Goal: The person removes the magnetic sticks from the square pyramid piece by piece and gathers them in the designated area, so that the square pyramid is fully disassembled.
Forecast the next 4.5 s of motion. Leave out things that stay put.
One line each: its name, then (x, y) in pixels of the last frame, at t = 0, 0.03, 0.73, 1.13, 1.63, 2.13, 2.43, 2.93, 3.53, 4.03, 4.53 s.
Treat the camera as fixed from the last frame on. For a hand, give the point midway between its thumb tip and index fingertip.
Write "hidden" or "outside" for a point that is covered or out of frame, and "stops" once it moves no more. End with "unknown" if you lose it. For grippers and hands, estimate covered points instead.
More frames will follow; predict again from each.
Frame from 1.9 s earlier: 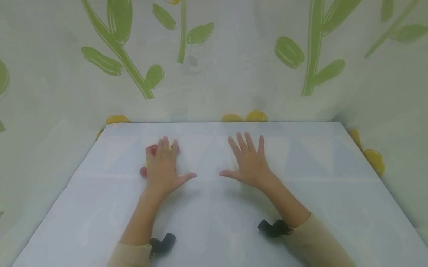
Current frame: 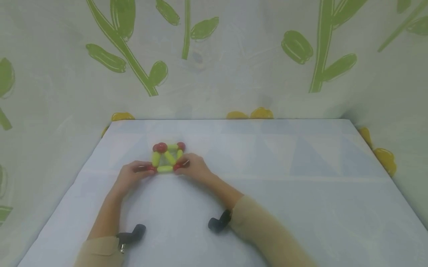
magnetic frame of green sticks and red balls: (167, 159) (168, 159) (179, 161) (189, 162) (204, 164) (219, 167) (227, 169) (241, 175) (245, 178) stops
red magnetic ball: (162, 148) (162, 148) (175, 150) (185, 150) (201, 153) (218, 156) (227, 158) (241, 164) (246, 168) (247, 167) (250, 165)
green magnetic stick: (170, 158) (170, 158) (183, 160) (193, 162) (209, 164) (225, 168) (234, 170) (249, 176) (254, 180) (256, 182) (258, 180)
green magnetic stick: (156, 159) (156, 159) (169, 161) (178, 162) (195, 165) (211, 168) (220, 169) (233, 176) (238, 179) (239, 179) (236, 183)
left hand: (150, 168) (151, 168) (164, 170) (173, 172) (189, 174) (204, 178) (213, 179) (227, 186) (238, 183) (239, 183) (236, 187)
right hand: (174, 168) (175, 168) (188, 170) (197, 172) (213, 175) (229, 179) (238, 182) (253, 188) (255, 176) (242, 168) (245, 165)

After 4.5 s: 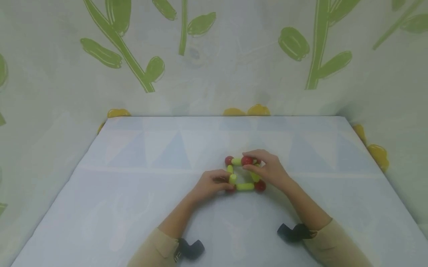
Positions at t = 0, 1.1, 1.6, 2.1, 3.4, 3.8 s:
magnetic frame of green sticks and red balls: (244, 174) (242, 178) (242, 176) (243, 177) (237, 181) (238, 178)
red magnetic ball: (247, 161) (242, 165) (245, 158) (243, 156) (252, 151) (259, 146)
green magnetic stick: (255, 177) (252, 188) (256, 184) (260, 183) (256, 184) (255, 181)
green magnetic stick: (233, 179) (232, 174) (233, 175) (232, 185) (229, 191) (228, 186)
green magnetic stick: (237, 162) (236, 162) (236, 158) (234, 160) (222, 162) (224, 158)
left hand: (233, 184) (232, 176) (231, 179) (225, 168) (223, 165) (225, 161)
right hand: (242, 162) (238, 168) (241, 160) (239, 157) (250, 154) (258, 147)

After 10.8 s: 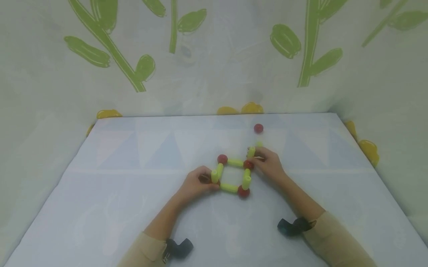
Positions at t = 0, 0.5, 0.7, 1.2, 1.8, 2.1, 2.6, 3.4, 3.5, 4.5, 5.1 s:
green magnetic stick: (251, 153) (259, 144) (264, 145) (276, 147) (281, 148) stops
green magnetic stick: (247, 181) (247, 182) (247, 182) (247, 182) (246, 180) (246, 179) (247, 179) (252, 180) (252, 179) (253, 171) (253, 161)
green magnetic stick: (215, 176) (215, 176) (214, 176) (215, 176) (212, 175) (213, 175) (215, 176) (219, 180) (219, 180) (231, 195) (237, 192)
left hand: (216, 184) (216, 184) (216, 184) (216, 184) (214, 183) (214, 184) (215, 185) (213, 177) (213, 175) (215, 179) (215, 181)
right hand: (247, 157) (256, 143) (261, 144) (274, 148) (279, 149) (281, 148) (271, 162) (244, 188) (244, 188) (249, 174) (250, 162)

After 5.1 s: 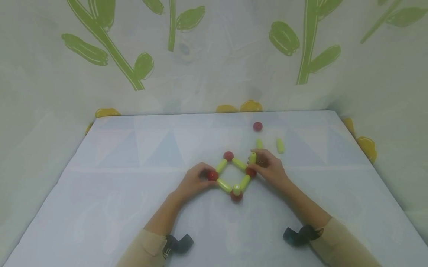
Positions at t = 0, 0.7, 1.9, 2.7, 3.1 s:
green magnetic stick: (253, 159) (258, 150) (297, 144) stops
right hand: (249, 160) (254, 150) (295, 144) (299, 145) (303, 141)

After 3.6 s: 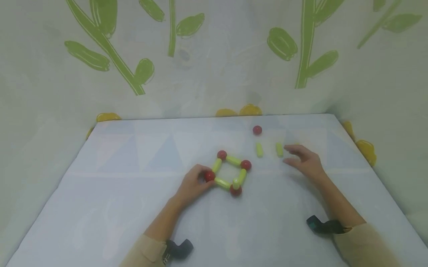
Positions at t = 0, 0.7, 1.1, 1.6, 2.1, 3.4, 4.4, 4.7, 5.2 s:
magnetic frame of green sticks and red balls: (229, 171) (226, 169) (230, 172) (230, 173) (231, 180) stops
green magnetic stick: (237, 183) (237, 179) (245, 180) (250, 176) (254, 175) (267, 160) (309, 151) (313, 150) (314, 149)
right hand: (285, 154) (241, 179) (241, 187) (245, 180) (247, 178) (262, 161) (306, 151) (312, 151) (314, 150)

